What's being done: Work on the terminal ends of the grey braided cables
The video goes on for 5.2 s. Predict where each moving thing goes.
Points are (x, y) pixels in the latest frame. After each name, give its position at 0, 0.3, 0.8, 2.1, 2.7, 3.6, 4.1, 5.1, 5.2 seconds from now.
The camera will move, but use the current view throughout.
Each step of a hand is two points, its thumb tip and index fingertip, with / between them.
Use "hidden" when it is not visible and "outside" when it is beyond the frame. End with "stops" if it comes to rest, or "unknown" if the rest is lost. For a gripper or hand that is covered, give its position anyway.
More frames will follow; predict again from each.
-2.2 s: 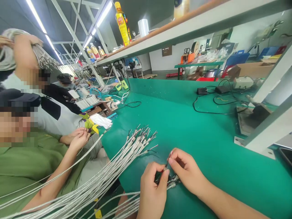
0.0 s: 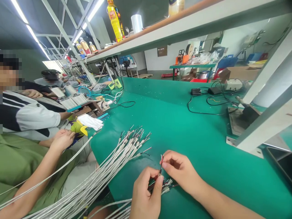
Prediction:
left hand: (161, 175)/(160, 179) (160, 175)/(158, 179) (161, 175)/(159, 181) (160, 174)/(159, 179) (158, 175)/(159, 180) (162, 174)/(162, 187) (161, 175)/(159, 189) (159, 173)/(158, 187) (156, 173)/(156, 187)
right hand: (162, 163)/(164, 166) (162, 163)/(166, 168) (163, 165)/(166, 168) (161, 167)/(162, 170) (164, 173)/(161, 173) (168, 166)/(171, 169) (167, 163)/(173, 163) (172, 157)/(176, 156) (176, 149)/(183, 149)

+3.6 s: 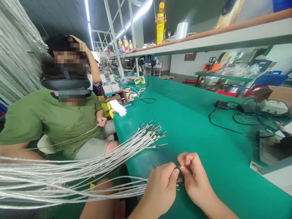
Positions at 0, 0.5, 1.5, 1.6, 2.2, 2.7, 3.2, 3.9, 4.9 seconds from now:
grey braided cable with wire ends: (177, 167) (177, 167) (177, 166) (174, 162) (173, 161) (173, 162) (173, 168) (173, 161) (170, 161)
left hand: (177, 169)/(174, 180) (176, 169)/(171, 180) (174, 167)/(171, 178) (172, 166)/(168, 178) (173, 167)/(170, 176) (172, 169)/(169, 177) (173, 169)/(171, 178) (172, 167)/(174, 176) (170, 163)/(175, 172)
right hand: (183, 164)/(187, 168) (184, 161)/(190, 163) (189, 158)/(194, 158) (194, 152)/(202, 154) (179, 157)/(182, 148) (178, 163)/(177, 151) (178, 161)/(178, 149) (192, 154)/(192, 152) (180, 156)/(183, 151)

